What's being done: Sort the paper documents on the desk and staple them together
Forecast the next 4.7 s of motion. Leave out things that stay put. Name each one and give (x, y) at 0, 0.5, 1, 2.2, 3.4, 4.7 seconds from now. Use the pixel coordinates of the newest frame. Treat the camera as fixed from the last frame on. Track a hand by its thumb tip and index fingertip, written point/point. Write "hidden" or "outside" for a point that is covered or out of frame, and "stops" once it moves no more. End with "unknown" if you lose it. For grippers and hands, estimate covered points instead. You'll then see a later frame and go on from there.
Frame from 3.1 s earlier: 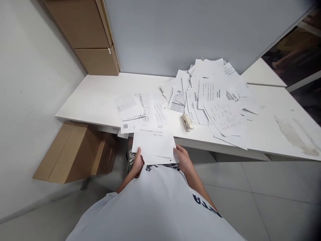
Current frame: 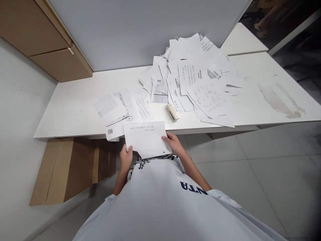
white sheets with two lines of text: (146, 140) (147, 139) (148, 139) (145, 137) (179, 134) (179, 128)
right hand: (162, 137)/(159, 135) (163, 137)/(160, 135) (164, 137)/(161, 135) (166, 134)/(164, 128) (193, 124)/(187, 117) (198, 122)/(196, 116)

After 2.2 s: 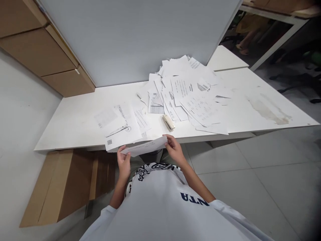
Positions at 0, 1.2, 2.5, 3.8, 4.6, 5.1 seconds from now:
white sheets with two lines of text: (144, 147) (176, 144) (176, 139) hidden (200, 92) (200, 92)
white sheets with a faint printed table: (107, 118) (107, 118) (107, 118) (107, 118) (107, 118) (128, 122)
right hand: (165, 144)/(163, 137) (190, 133)/(184, 127) (195, 131)/(193, 125) unknown

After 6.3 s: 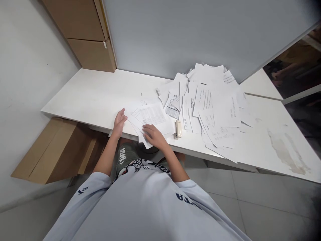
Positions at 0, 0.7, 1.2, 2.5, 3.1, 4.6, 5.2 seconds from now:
white sheets with a faint printed table: (152, 118) (154, 121) (156, 123) (137, 137) (145, 142) (157, 131) (178, 152)
white sheets with a pencil sketch: hidden hidden (140, 117) (140, 117) (140, 117) (140, 117) (151, 114)
left hand: (127, 116)/(125, 109) (116, 114)/(121, 109) (129, 116)/(126, 109) (120, 138)/(119, 132) (130, 146)/(126, 133) (138, 132)/(138, 129) (154, 146)/(159, 138)
right hand: (144, 134)/(141, 131) (153, 133)/(149, 132) (148, 144)/(148, 133) (157, 148)/(147, 138) (168, 160)/(162, 158) (171, 139)/(170, 136) (195, 162)/(194, 157)

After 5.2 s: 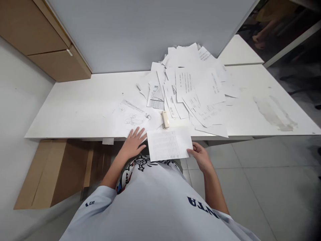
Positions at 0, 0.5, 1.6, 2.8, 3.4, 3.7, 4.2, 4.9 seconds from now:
white sheets with a faint printed table: (170, 144) (171, 136) (229, 100) (195, 88) stops
white sheets with a pencil sketch: (131, 115) (115, 114) (113, 114) (116, 119) (125, 128) (127, 133) (129, 127) (133, 142)
left hand: (145, 145)/(148, 135) (139, 131)/(141, 123) (128, 165)/(132, 158) (118, 171)/(122, 168) (110, 154)/(104, 150) (109, 146)/(113, 149) (111, 145)/(110, 139) (122, 142)/(122, 139)
right hand: (187, 149)/(187, 144) (189, 143)/(189, 137) (252, 107)/(251, 103) (121, 118)/(121, 113) (134, 117)/(132, 114) (139, 118)/(136, 117) (146, 113)/(142, 112) (146, 126)/(146, 115)

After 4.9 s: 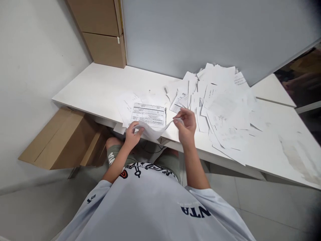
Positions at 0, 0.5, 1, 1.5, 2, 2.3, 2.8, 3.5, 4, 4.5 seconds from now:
white sheets with a pencil sketch: (154, 131) (151, 152) (154, 157) (155, 158) (185, 146) (189, 146) (198, 140) (196, 139) (217, 120) (237, 101)
left hand: (143, 127)/(141, 125) (130, 151)/(131, 149) (137, 154)/(137, 145) (139, 159)/(137, 151) (164, 149)/(160, 138) (164, 147)/(163, 138) (195, 136)/(197, 126) (198, 135)/(198, 125) (142, 157)/(145, 153) (127, 157)/(129, 154)
right hand: (175, 118)/(178, 108) (172, 149)/(170, 141) (173, 144)/(171, 150) (170, 157)/(166, 156) (199, 151)/(198, 149) (203, 150)/(203, 146) (208, 141)/(207, 137) (203, 139)/(205, 133) unknown

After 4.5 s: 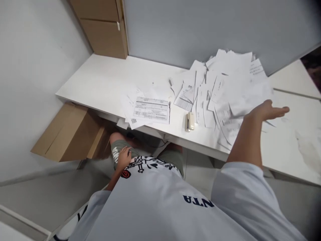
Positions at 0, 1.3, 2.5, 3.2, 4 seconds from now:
white sheets with a pencil sketch: (249, 96) (225, 101) stops
printed form sheets with black grid lines: (151, 110) (156, 110) (160, 125) (141, 132) (149, 118)
left hand: (130, 152)/(132, 149) (127, 149)/(130, 149) (128, 134)/(132, 134) (130, 136)/(133, 133) (129, 120)/(127, 116)
right hand: (270, 94)/(284, 90) (137, 112)/(138, 104) (172, 143)/(154, 136) (140, 154)/(136, 139) (164, 126)/(167, 126)

